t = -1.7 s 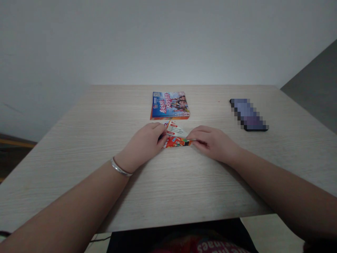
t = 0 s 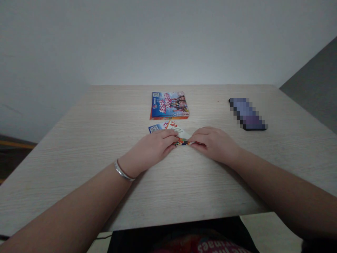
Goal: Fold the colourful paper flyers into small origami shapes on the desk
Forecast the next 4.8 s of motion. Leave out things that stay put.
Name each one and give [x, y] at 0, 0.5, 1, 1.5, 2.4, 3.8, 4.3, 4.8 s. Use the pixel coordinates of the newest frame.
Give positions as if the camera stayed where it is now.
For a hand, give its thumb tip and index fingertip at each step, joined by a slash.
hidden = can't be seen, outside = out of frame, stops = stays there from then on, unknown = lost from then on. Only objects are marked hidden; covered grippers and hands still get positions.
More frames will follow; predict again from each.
colourful paper flyer: [175, 132] [171, 131] [168, 132] [166, 131] stops
left hand: [175, 146]/[179, 141] [177, 148]/[180, 137] [181, 157]/[186, 140] [183, 158]/[186, 138] [183, 160]/[184, 138] [187, 160]/[189, 136] stops
right hand: [191, 144]/[189, 144] [195, 139]/[193, 140] [195, 137]/[193, 138] [196, 134]/[194, 135] [201, 132]/[198, 132] [198, 134]/[196, 134] stops

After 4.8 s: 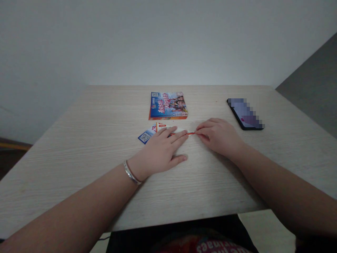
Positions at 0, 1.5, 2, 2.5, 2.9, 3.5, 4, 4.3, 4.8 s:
colourful paper flyer: [164, 130] [164, 130] [165, 129] [165, 130] [178, 147] [184, 146] [183, 146] [174, 137] [172, 134]
left hand: [187, 159]/[188, 137] [183, 159]/[185, 138] [183, 159]/[183, 138] [186, 159]/[183, 138] [187, 162]/[188, 142] [189, 169]/[193, 145] [188, 170]/[192, 149] [181, 158]/[184, 144] [181, 158]/[186, 139]
right hand: [199, 134]/[196, 135] [199, 139]/[194, 139] [198, 138]/[195, 139] [201, 134]/[197, 134] [197, 137]/[192, 134] [200, 135]/[193, 132] [199, 135]/[193, 132] [199, 136]/[194, 132] [196, 140]/[189, 135]

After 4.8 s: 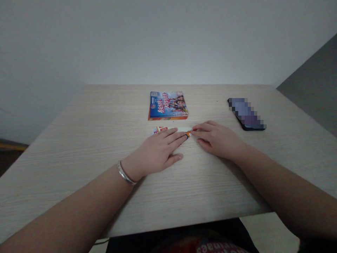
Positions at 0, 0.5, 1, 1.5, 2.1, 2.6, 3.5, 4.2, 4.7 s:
colourful paper flyer: [173, 134] [173, 133] [173, 134] [175, 129] [173, 126] [174, 125] [173, 126] [175, 129] [179, 130]
left hand: [182, 159]/[187, 138] [180, 151]/[186, 139] [179, 151]/[186, 138] [173, 143]/[183, 136] [180, 154]/[183, 135] [183, 156]/[185, 137] [183, 155]/[184, 138] [171, 144]/[163, 149] [174, 149]/[173, 147]
right hand: [198, 139]/[190, 134] [200, 137]/[194, 133] [200, 137]/[194, 133] [197, 142]/[189, 136] [197, 140]/[189, 135] [197, 142]/[193, 139] [196, 142]/[190, 138] [198, 142]/[193, 139] [198, 145]/[197, 144]

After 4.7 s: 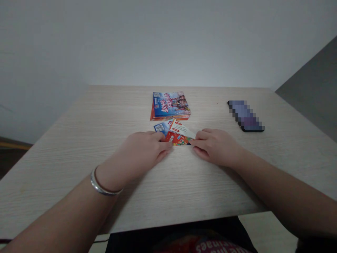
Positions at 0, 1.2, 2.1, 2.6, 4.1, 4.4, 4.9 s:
colourful paper flyer: [175, 134] [171, 131] [170, 129] [170, 129] [171, 127] [174, 128] [175, 129]
left hand: [170, 152]/[170, 149] [175, 156]/[176, 146] [173, 153]/[177, 143] [174, 153]/[178, 143] [181, 155]/[184, 140] [174, 150]/[176, 144] [167, 145]/[164, 145]
right hand: [194, 148]/[193, 147] [196, 146]/[186, 144] [198, 143]/[188, 143] [204, 140]/[196, 143] [197, 143]/[187, 140] [201, 142]/[191, 141] [206, 143]/[196, 142]

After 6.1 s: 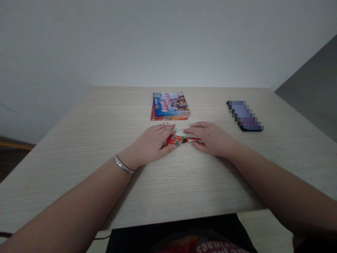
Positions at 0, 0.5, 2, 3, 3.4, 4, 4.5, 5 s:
colourful paper flyer: [177, 136] [174, 139] [175, 142] [184, 147] [182, 145] [185, 142] [187, 145] [182, 141]
left hand: [177, 147]/[176, 132] [167, 140]/[169, 128] [169, 133]/[164, 135] [165, 145]/[176, 137] [161, 145]/[171, 137] [168, 154]/[171, 144] [174, 152]/[163, 155] [167, 150]/[163, 139]
right hand: [193, 142]/[184, 133] [190, 142]/[186, 135] [184, 153]/[176, 143] [200, 141]/[196, 140] [201, 138]/[193, 134] [201, 149]/[195, 142] [207, 149]/[209, 156] [198, 143]/[197, 138]

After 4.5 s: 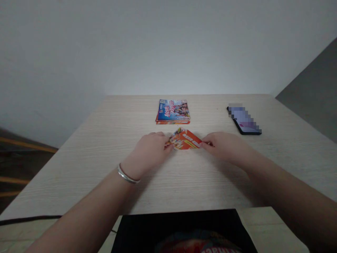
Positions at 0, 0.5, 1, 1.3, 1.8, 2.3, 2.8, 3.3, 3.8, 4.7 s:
colourful paper flyer: [184, 140] [181, 138] [184, 137] [186, 136] [185, 131] [188, 130] [187, 131] [189, 130] stops
left hand: [174, 144]/[166, 148] [170, 144]/[166, 136] [167, 144]/[168, 139] [170, 146]/[169, 142] [171, 143]/[171, 137] [174, 144]/[173, 142] [174, 140]/[172, 143] [175, 146]/[182, 139] [175, 152]/[181, 141] [173, 152]/[179, 140]
right hand: [199, 143]/[202, 150] [194, 140]/[194, 136] [202, 137]/[199, 139] [200, 143]/[194, 138] [193, 148]/[191, 146] [196, 138]/[199, 143] [191, 136]/[195, 136] [190, 136]/[194, 137] [190, 139]/[197, 141] [193, 138]/[198, 140]

